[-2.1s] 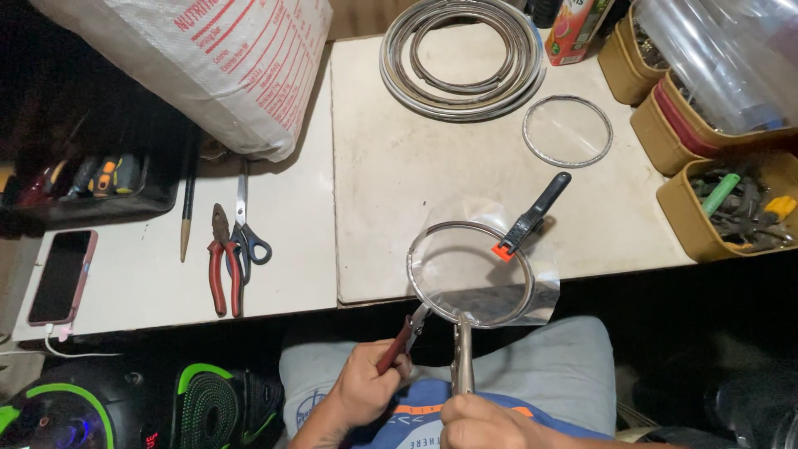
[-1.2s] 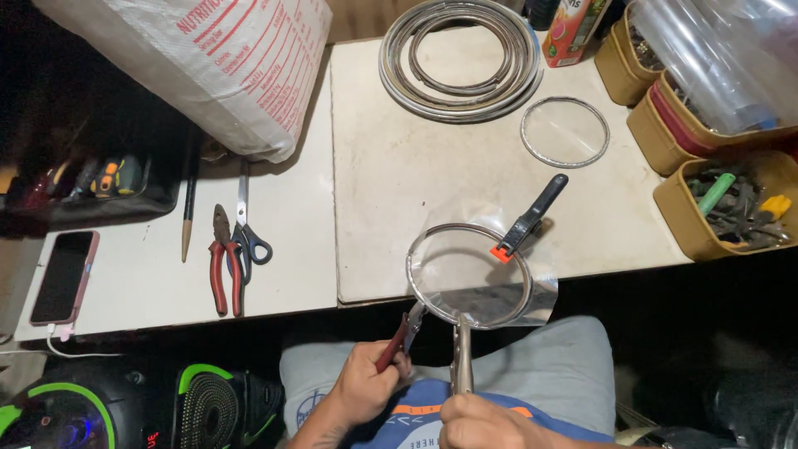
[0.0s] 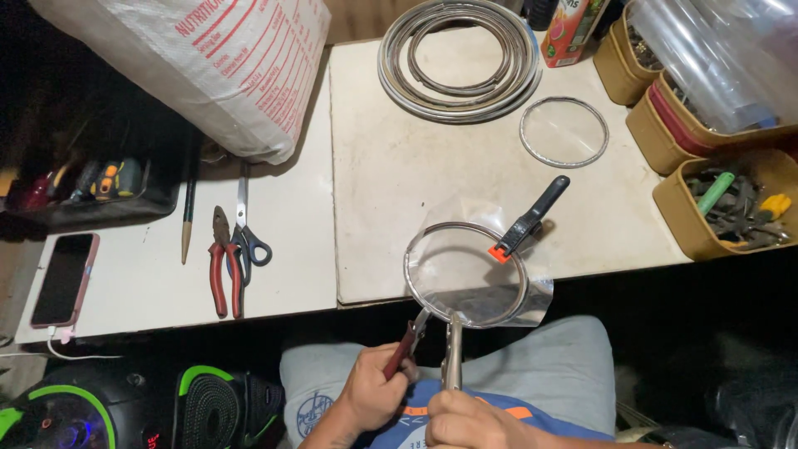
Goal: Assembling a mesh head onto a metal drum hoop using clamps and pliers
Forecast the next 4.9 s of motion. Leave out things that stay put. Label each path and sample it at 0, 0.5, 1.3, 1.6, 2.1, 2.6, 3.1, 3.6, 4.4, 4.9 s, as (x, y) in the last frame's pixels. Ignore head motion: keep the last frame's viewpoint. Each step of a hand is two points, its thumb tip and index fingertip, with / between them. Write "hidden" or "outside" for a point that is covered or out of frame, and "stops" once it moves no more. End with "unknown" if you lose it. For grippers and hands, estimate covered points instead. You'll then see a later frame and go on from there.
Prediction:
metal hoop with clear mesh sheet: (465, 274) (464, 277) (464, 277) (463, 278) (465, 275) (466, 276) (466, 285) stops
maroon-handled silver pliers: (408, 344) (409, 346) (405, 344) (410, 350) (411, 348) (417, 348) (401, 351) (402, 352) (397, 353) (386, 351)
silver locking pliers: (453, 362) (453, 364) (451, 366) (448, 366) (448, 362) (452, 362) (450, 380) (459, 388) (456, 386) (450, 387)
left hand: (396, 379)/(407, 383) (398, 381)/(419, 375) (395, 379)/(410, 379) (400, 380)/(419, 375) (403, 378)/(407, 387) (406, 380)/(419, 378) (389, 382)/(413, 366) (392, 383)/(405, 386) (378, 388)/(397, 389) (358, 390)/(358, 394)
right hand: (431, 442)/outside (432, 444)/outside (429, 448)/outside (426, 446)/outside (427, 441)/outside (434, 438)/outside outside outside outside outside

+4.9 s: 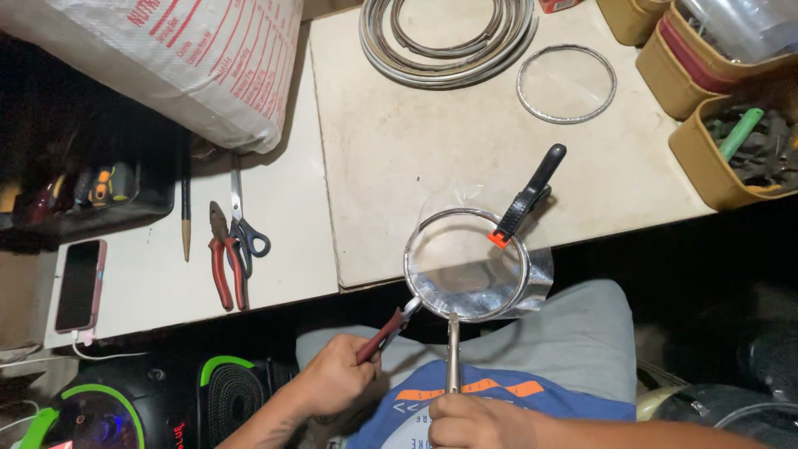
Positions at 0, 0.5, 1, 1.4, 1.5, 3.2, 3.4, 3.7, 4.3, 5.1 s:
maroon-handled silver pliers: (389, 332) (383, 324) (383, 318) (394, 318) (394, 320) (405, 327) (404, 328) (404, 326) (404, 326) (412, 331)
silver locking pliers: (454, 363) (453, 364) (456, 363) (470, 368) (469, 371) (466, 369) (467, 369) (468, 364) (466, 362) (460, 354)
left hand: (364, 371)/(363, 375) (362, 365)/(381, 369) (368, 350)/(370, 357) (383, 344)/(394, 328) (389, 345)/(403, 331) (397, 353)/(392, 356) (396, 353)/(395, 354) (395, 356)/(402, 352) (402, 358)/(408, 358) (405, 354)/(414, 353)
right hand: (442, 440)/(448, 445) (442, 439)/(454, 447) (440, 440)/(454, 448) (471, 444)/(474, 448) (474, 443)/outside (465, 437)/(462, 448) (463, 445)/outside (461, 446)/outside (459, 448)/outside (452, 439)/(455, 440)

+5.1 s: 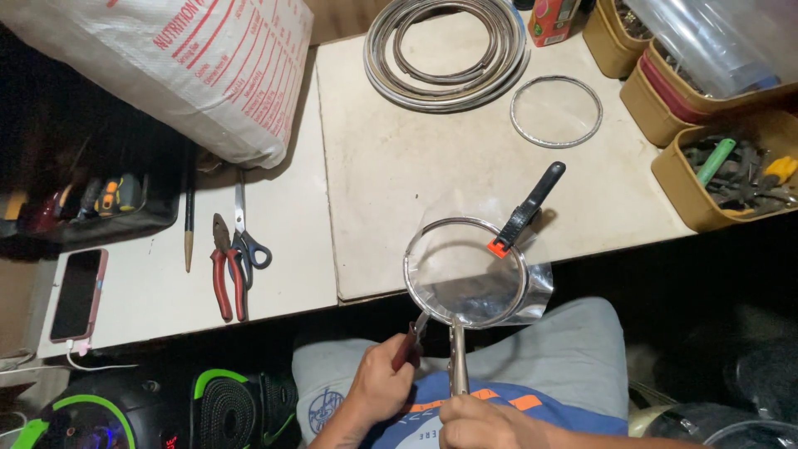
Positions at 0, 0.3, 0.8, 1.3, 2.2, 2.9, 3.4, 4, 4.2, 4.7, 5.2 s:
metal hoop with clear mesh sheet: (465, 272) (467, 275) (462, 262) (464, 258) (461, 258) (462, 256) (462, 256) (461, 257) (461, 256) (457, 249) (437, 203)
maroon-handled silver pliers: (410, 343) (411, 343) (402, 330) (398, 325) (392, 318) (388, 312) (388, 309) (395, 319) (396, 318) (367, 311) (329, 226)
silver locking pliers: (458, 364) (456, 367) (444, 352) (441, 343) (439, 342) (441, 340) (442, 340) (440, 342) (440, 342) (435, 329) (415, 278)
black spring clamp with orange tips: (526, 211) (528, 215) (523, 206) (519, 203) (517, 203) (519, 201) (519, 200) (517, 200) (517, 199) (513, 192) (486, 149)
left hand: (402, 366)/(411, 365) (405, 367)/(412, 367) (396, 364)/(398, 363) (388, 359)/(372, 359) (386, 360)/(369, 355) (382, 352)/(370, 351) (379, 340)/(365, 342) (379, 354)/(370, 355) (380, 356)/(370, 353) (350, 346)/(349, 345) (343, 266)/(323, 242)
right hand: (449, 448)/outside outside (423, 433)/(425, 435) (403, 428)/(432, 428) (404, 413)/(432, 431) (406, 412)/(430, 429) (405, 412)/(433, 424) (405, 409)/(431, 430) (404, 409)/(434, 429) (419, 405)/(421, 407) (396, 347)/(400, 348)

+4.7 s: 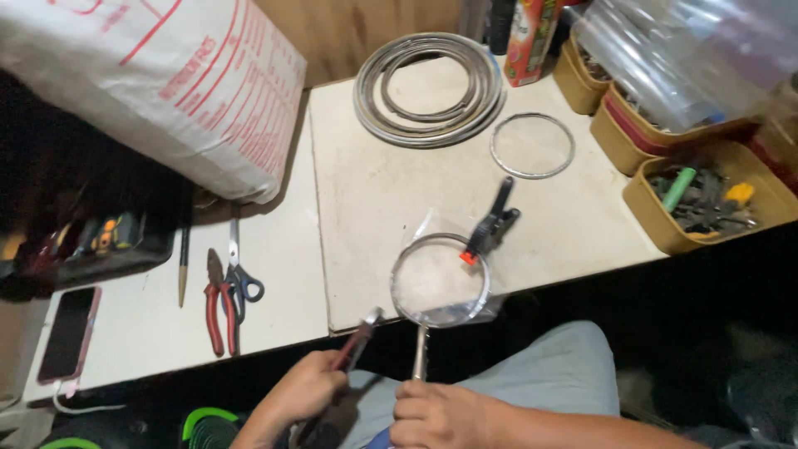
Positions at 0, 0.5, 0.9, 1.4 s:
metal hoop with clear mesh sheet: (440, 279) (421, 236) stops
maroon-handled silver pliers: (357, 343) (319, 260) (315, 270) (315, 270)
silver locking pliers: (420, 359) (400, 309) (397, 317) (374, 343)
black spring clamp with orange tips: (490, 224) (464, 185) stops
left hand: (340, 379)/(339, 378) (332, 299)/(313, 275) (388, 327)/(405, 334) (390, 346)/(395, 344)
right hand: (405, 437)/(408, 440) (383, 379)/(387, 380) (369, 413)/(393, 392) (395, 422)/(375, 408)

